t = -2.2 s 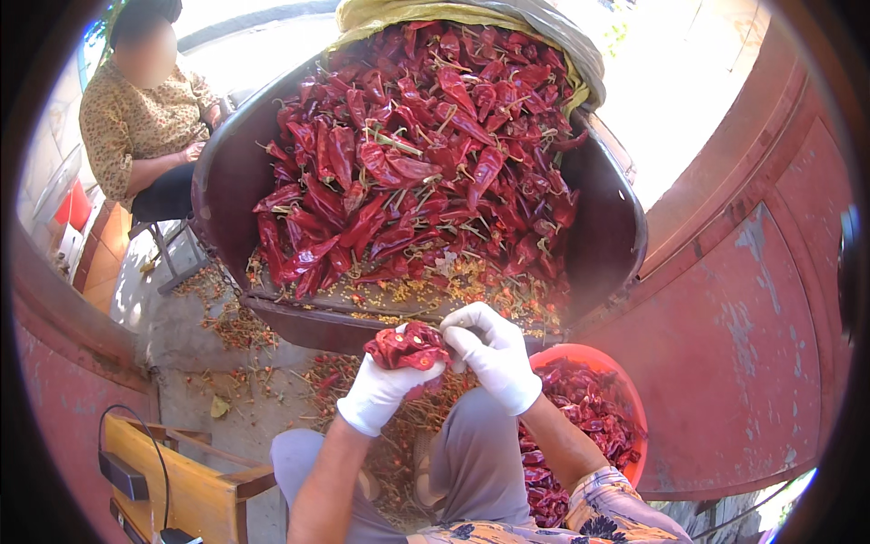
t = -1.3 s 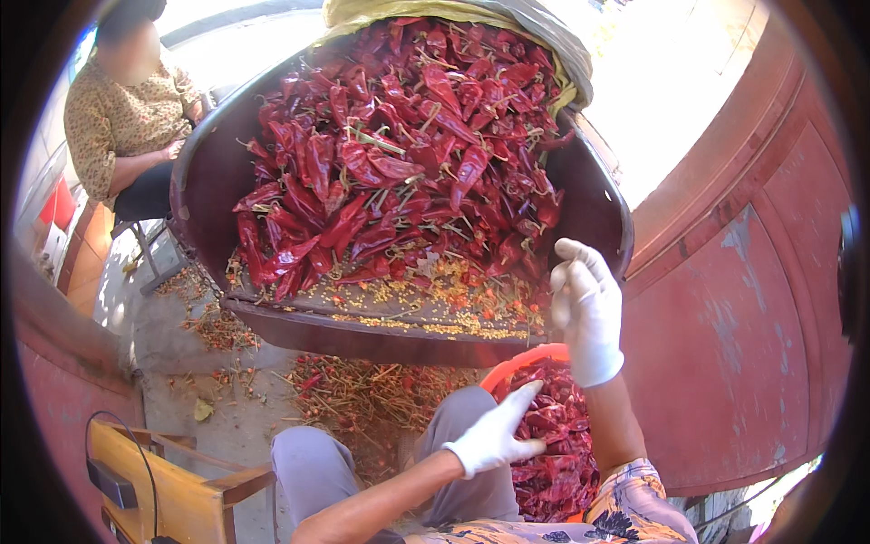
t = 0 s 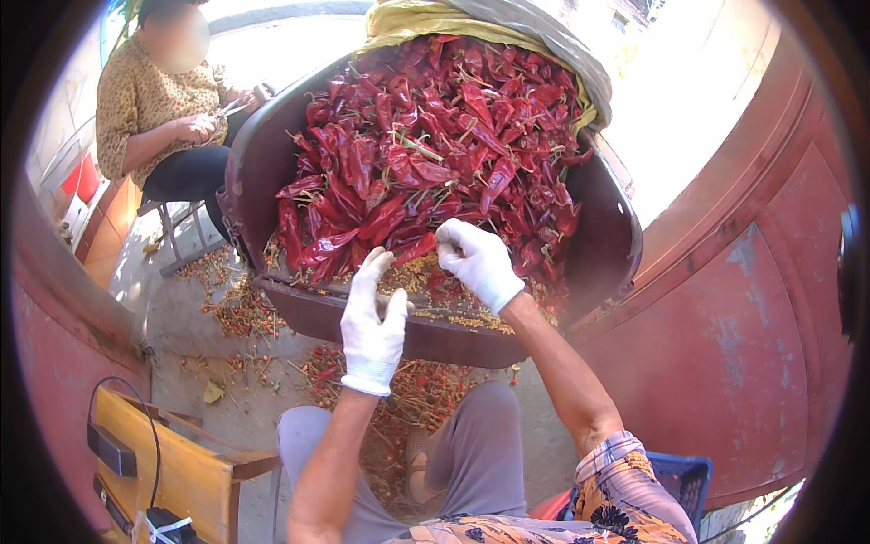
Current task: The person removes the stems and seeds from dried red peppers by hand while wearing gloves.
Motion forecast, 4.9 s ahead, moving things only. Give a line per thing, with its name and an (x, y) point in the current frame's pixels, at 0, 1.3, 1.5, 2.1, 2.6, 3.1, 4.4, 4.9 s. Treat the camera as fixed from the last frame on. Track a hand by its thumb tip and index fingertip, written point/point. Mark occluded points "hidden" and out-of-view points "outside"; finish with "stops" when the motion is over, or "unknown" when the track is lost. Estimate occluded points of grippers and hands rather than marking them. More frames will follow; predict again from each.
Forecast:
bunch of dried red peppers: (415, 250) (382, 310) (389, 312) (392, 332) (389, 328) (391, 332) stops
left hand: (399, 296)/(386, 255) (385, 313)/(391, 309) (393, 318)/(397, 315) (394, 339)/(397, 333) (389, 338)/(396, 334) (395, 341)/(400, 339) (394, 341)/(397, 336) (399, 345)/(403, 340)
right hand: (442, 256)/(442, 244) (417, 316)/(415, 331) (407, 310)/(405, 297) (412, 331)/(405, 329) (406, 326)/(402, 323) (407, 334)/(403, 329) (411, 326)/(405, 326) (409, 333)/(406, 331)

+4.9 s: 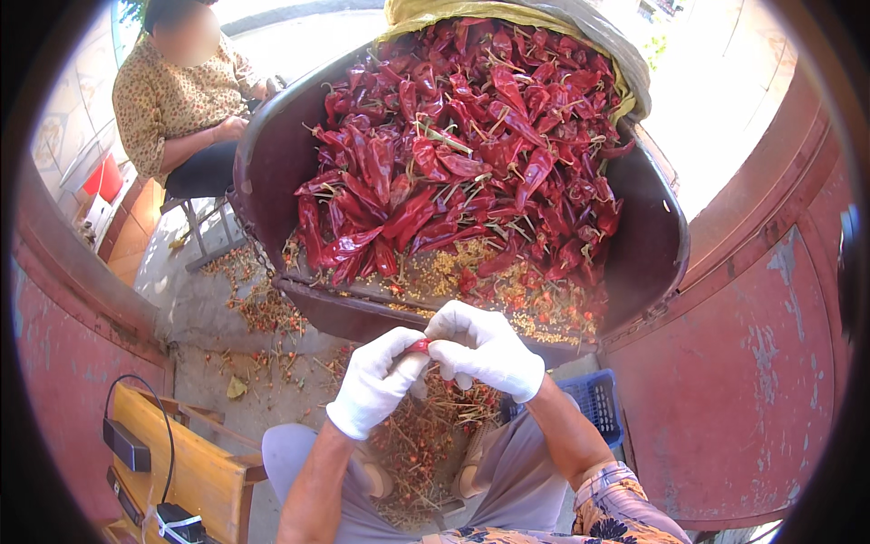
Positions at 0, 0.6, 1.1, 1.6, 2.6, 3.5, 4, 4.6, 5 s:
bunch of dried red peppers: (419, 347) (419, 349) (420, 346) (397, 328) (428, 310) (443, 336) (441, 348) (429, 334) (374, 325)
left hand: (424, 355)/(429, 349) (423, 355)/(427, 351) (422, 352)/(427, 342) (407, 335)/(402, 329) (448, 305)/(450, 287) (469, 333)/(470, 328) (463, 350)/(463, 354) (422, 328)/(434, 356) (404, 323)/(396, 326)
right hand: (435, 344)/(432, 340) (433, 347)/(430, 341) (445, 341)/(429, 333) (433, 354)/(416, 336) (451, 322)/(448, 301) (473, 312)/(471, 305) (472, 306)/(467, 311) (485, 279)/(491, 288) (475, 321)/(463, 319)

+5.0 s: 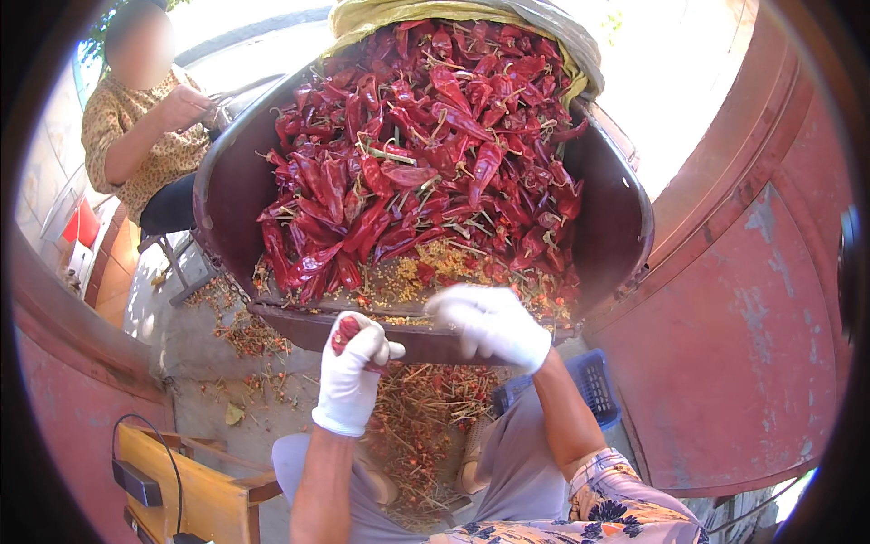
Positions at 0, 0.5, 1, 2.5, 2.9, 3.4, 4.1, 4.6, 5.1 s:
bunch of dried red peppers: (348, 335) (399, 350) (385, 347) (391, 337) (367, 327) (378, 338) (388, 338) (387, 346) (412, 327)
dried red pepper: hidden hidden hidden hidden hidden hidden hidden (518, 234) (427, 307)
left hand: (376, 330)/(370, 334) (398, 322)/(408, 308) (391, 317)/(397, 334) (416, 330)/(419, 333) (377, 318)/(380, 308) (390, 315)/(391, 333) (403, 329)/(402, 311) (407, 321)/(402, 321) (430, 323)/(416, 293)
right hand: (448, 320)/(437, 319) (441, 302)/(441, 291) (455, 277)/(459, 276) (426, 313)/(426, 328) (417, 362)/(404, 356) (514, 271)/(514, 263) (535, 266)/(531, 250) (525, 231)/(526, 222) (436, 292)/(436, 286)

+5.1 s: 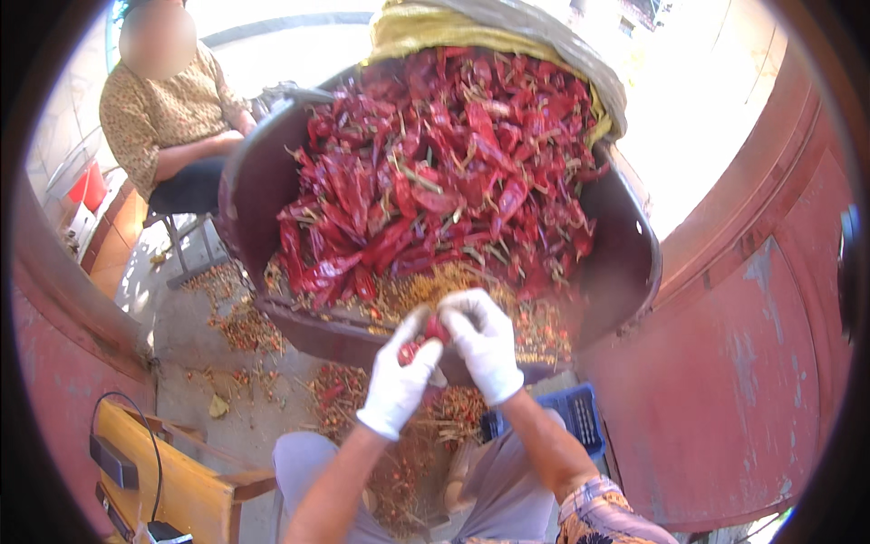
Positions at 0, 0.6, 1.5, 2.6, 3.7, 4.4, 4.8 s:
left hand: (438, 343)/(425, 313) (437, 352)/(440, 353) (433, 352)/(435, 349) (425, 343)/(414, 345) (445, 340)/(438, 326) (445, 354)/(443, 347) (441, 352)/(435, 339)
right hand: (446, 314)/(446, 308) (446, 331)/(444, 332) (438, 342)/(443, 333) (536, 269)/(548, 251) (452, 333)/(446, 317) (454, 327)/(448, 336) (449, 335)/(449, 351)

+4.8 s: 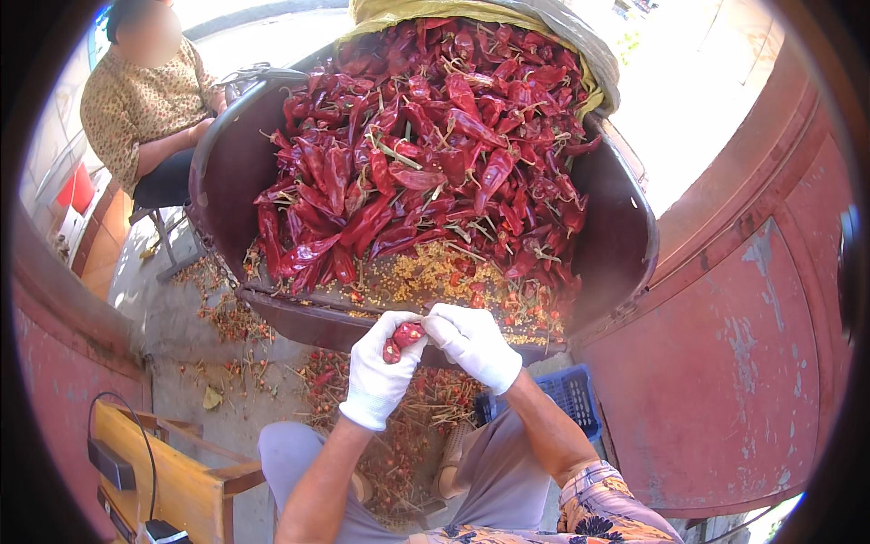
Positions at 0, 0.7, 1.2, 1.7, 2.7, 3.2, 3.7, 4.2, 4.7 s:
bunch of dried red peppers: (402, 339) (404, 352) (398, 350) (416, 345) (406, 361) (407, 354) (398, 347) (393, 338) (410, 343)
dried red pepper: hidden hidden hidden hidden hidden hidden hidden (483, 292) (461, 301)
left hand: (423, 337)/(417, 324) (415, 351)/(416, 327) (422, 345)/(416, 332) (426, 348)/(418, 326) (439, 372)/(415, 362) (436, 355)/(425, 356) (426, 346)/(402, 352) (419, 334)/(419, 325) (441, 346)/(423, 302)
right hand: (430, 319)/(432, 336) (429, 320)/(439, 363) (438, 318)/(447, 364) (450, 318)/(452, 362) (521, 319)/(531, 282) (529, 258)/(545, 250) (533, 259)/(538, 244) (501, 292)/(496, 273) (469, 311)/(469, 292)

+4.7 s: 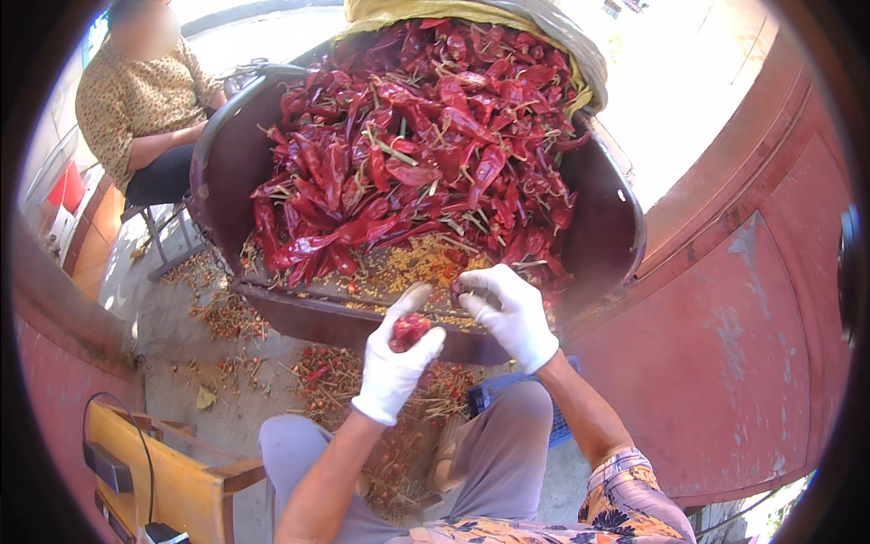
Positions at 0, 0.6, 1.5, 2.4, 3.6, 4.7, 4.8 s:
bunch of dried red peppers: (409, 332) (400, 332) (397, 339) (402, 334) (376, 337) (398, 324) (404, 324)
green pepper stem: hidden hidden hidden hidden hidden (397, 266) (416, 272)
left hand: (439, 333)/(420, 291) (416, 324)/(418, 319) (423, 329)/(414, 325) (430, 330)/(408, 315) (403, 326)/(396, 314) (418, 322)/(415, 311) (434, 333)/(419, 323)
right hand: (466, 300)/(465, 281) (430, 315)/(429, 296) (527, 267)/(527, 256) (459, 285)/(451, 287) (474, 328)/(456, 330) (457, 314)/(441, 303) (449, 284)/(440, 276)

